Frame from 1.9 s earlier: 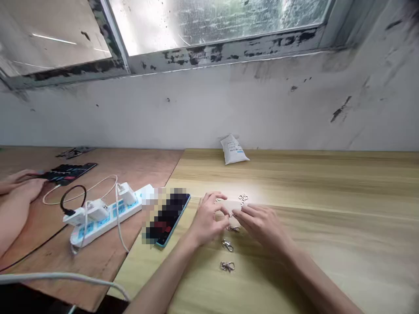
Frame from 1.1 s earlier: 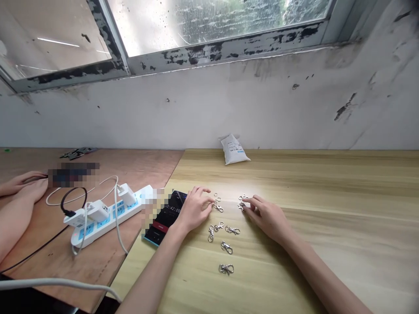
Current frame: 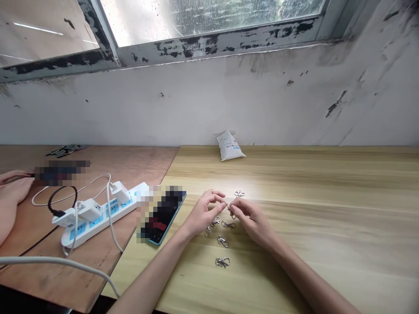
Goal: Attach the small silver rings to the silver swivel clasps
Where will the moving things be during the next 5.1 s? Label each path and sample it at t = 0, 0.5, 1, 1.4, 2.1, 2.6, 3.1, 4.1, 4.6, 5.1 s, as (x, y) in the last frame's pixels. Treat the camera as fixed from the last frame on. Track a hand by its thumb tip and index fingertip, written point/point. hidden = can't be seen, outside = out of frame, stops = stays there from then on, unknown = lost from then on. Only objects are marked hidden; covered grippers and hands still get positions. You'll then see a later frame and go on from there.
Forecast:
silver swivel clasp: (215, 222) (215, 222) (215, 222) (215, 222) (215, 222) (215, 222) (218, 218) (226, 211) stops
left hand: (225, 204)/(227, 208) (229, 212)/(235, 214) (226, 207)/(229, 207) (224, 207)/(227, 208) (220, 210)/(222, 212) (213, 205)/(215, 207) (216, 221)/(214, 223) (225, 215)/(224, 217) (222, 212)/(225, 214) (220, 207)/(224, 209)
right hand: (231, 206)/(232, 216) (233, 206)/(240, 221) (229, 213)/(230, 222) (236, 211)/(229, 212) (238, 216)/(222, 210) (233, 211)/(228, 210) (235, 210)/(230, 204) (230, 212)/(227, 216) (230, 212)/(229, 215) (227, 213)/(225, 215)

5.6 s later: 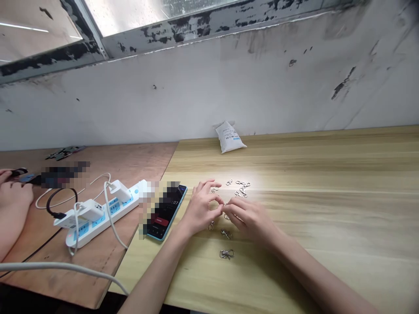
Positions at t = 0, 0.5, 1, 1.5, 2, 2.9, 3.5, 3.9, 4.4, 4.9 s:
silver swivel clasp: (211, 225) (211, 225) (216, 221) (226, 208) (228, 202) (228, 202) (230, 197) (222, 195) (229, 197) (234, 192)
silver swivel clasp: (224, 207) (233, 196) (236, 193) (236, 192) (236, 192) hidden hidden hidden hidden hidden
left hand: (222, 205)/(223, 208) (213, 198)/(215, 201) (217, 225)/(217, 225) (225, 208)/(229, 209) (226, 202)/(227, 203) (222, 201)/(225, 203) (220, 199)/(223, 199) (216, 195)/(220, 195) (221, 199)/(223, 200) (217, 201)/(219, 203)
right hand: (229, 208)/(224, 212) (237, 199)/(233, 203) (240, 196)/(237, 198) (227, 212)/(222, 210) (229, 205)/(227, 210) (228, 204)/(224, 211) (232, 198)/(231, 205) (233, 202)/(226, 201) (234, 198)/(235, 203) (234, 203)/(230, 206)

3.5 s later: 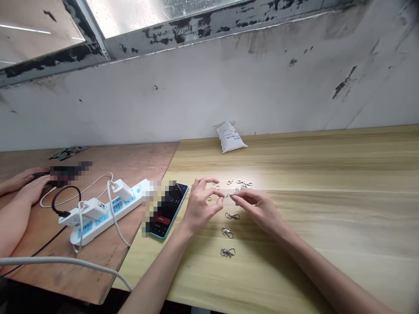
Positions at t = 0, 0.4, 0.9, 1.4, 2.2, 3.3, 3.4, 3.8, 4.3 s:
silver swivel clasp: (232, 215) (232, 215) (232, 215) (232, 215) (234, 214) (232, 207) (231, 207) (231, 210) (231, 211)
left hand: (221, 198)/(224, 198) (217, 194)/(221, 195) (222, 198)/(225, 199) (218, 200)/(220, 202) (231, 214)/(231, 214) (229, 209)/(231, 211) (229, 209)/(231, 211) (228, 210)/(232, 213) (228, 212)/(232, 215)
right hand: (234, 197)/(232, 204) (234, 202)/(227, 200) (235, 197)/(236, 203) (235, 202)/(231, 205) (239, 209)/(234, 212) (235, 207)/(236, 211) (235, 208)/(236, 211) stops

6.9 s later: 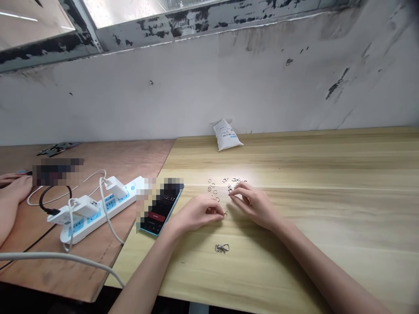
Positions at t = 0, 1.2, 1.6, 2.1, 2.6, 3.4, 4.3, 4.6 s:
silver swivel clasp: (222, 249) (222, 249) (222, 249) (222, 249) (222, 249) (222, 249) (222, 249) (220, 231)
silver swivel clasp: (223, 214) (225, 198) (224, 200) (225, 203) (252, 197) stops
left hand: (225, 218)/(227, 220) (225, 198)/(222, 203) (225, 201)/(225, 204) (226, 204)/(226, 208) (223, 199)/(224, 201) (218, 199)/(219, 203) (214, 196)/(216, 197) (219, 200)/(220, 202)
right hand: (233, 197)/(230, 200) (231, 199)/(227, 202) (232, 201)/(225, 203) (231, 202)/(226, 204) (226, 205)/(229, 214) (225, 197)/(223, 199) (225, 235)/(226, 232) (225, 227)/(222, 234)

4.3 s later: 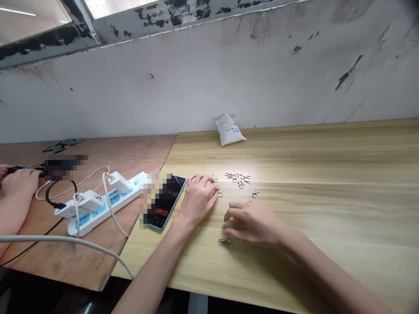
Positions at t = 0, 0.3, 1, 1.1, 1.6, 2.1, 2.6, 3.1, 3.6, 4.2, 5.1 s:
silver swivel clasp: (225, 241) (223, 225) (231, 195) (230, 194) (231, 200) (230, 198) (227, 194) (225, 191) (228, 192) (224, 196) (229, 193)
left hand: (217, 191)/(219, 192) (222, 195)/(223, 197) (232, 197)/(229, 197) (229, 195)/(229, 196) (233, 199)/(228, 200) (233, 199)/(230, 198) (225, 194)/(228, 195) (221, 188)/(224, 190) (221, 190)/(224, 191) (217, 193)/(221, 194) (226, 197)/(226, 199)
right hand: (228, 229)/(229, 227) (229, 222)/(226, 229) (231, 193)/(226, 195) (232, 194)/(226, 195) (229, 198)/(230, 208) (232, 194)/(230, 204) (229, 196)/(227, 200) (226, 196)/(223, 195) (232, 193)/(226, 190) (230, 199)/(221, 194) (230, 195)/(227, 203)

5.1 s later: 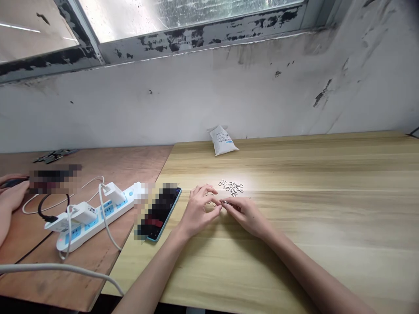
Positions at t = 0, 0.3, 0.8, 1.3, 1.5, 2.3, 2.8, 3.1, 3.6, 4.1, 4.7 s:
silver swivel clasp: (223, 202) (220, 202) (221, 204) (222, 202) (224, 200) (223, 203) (222, 211) (222, 216) (215, 223) stops
silver swivel clasp: (249, 200) (249, 200) (249, 200) (249, 200) (249, 200) (249, 200) (249, 200) (249, 200) (247, 202) (237, 207) (231, 206)
left hand: (220, 206)/(221, 208) (221, 203)/(219, 201) (220, 203)/(216, 205) (222, 203)/(219, 205) (223, 205)/(221, 206) (223, 204)/(220, 203) (220, 207)/(221, 213) (219, 210)/(221, 213) (210, 207)/(216, 205) (215, 206)/(217, 208) (220, 209)/(219, 207)
right hand: (224, 204)/(221, 212) (224, 204)/(219, 213) (222, 207)/(227, 216) (225, 203)/(223, 212) (226, 200)/(222, 200) (222, 207)/(221, 212) (224, 204)/(227, 216) (224, 212)/(234, 226) (252, 199)/(244, 196) (242, 203)/(241, 207) (236, 205)/(238, 211)

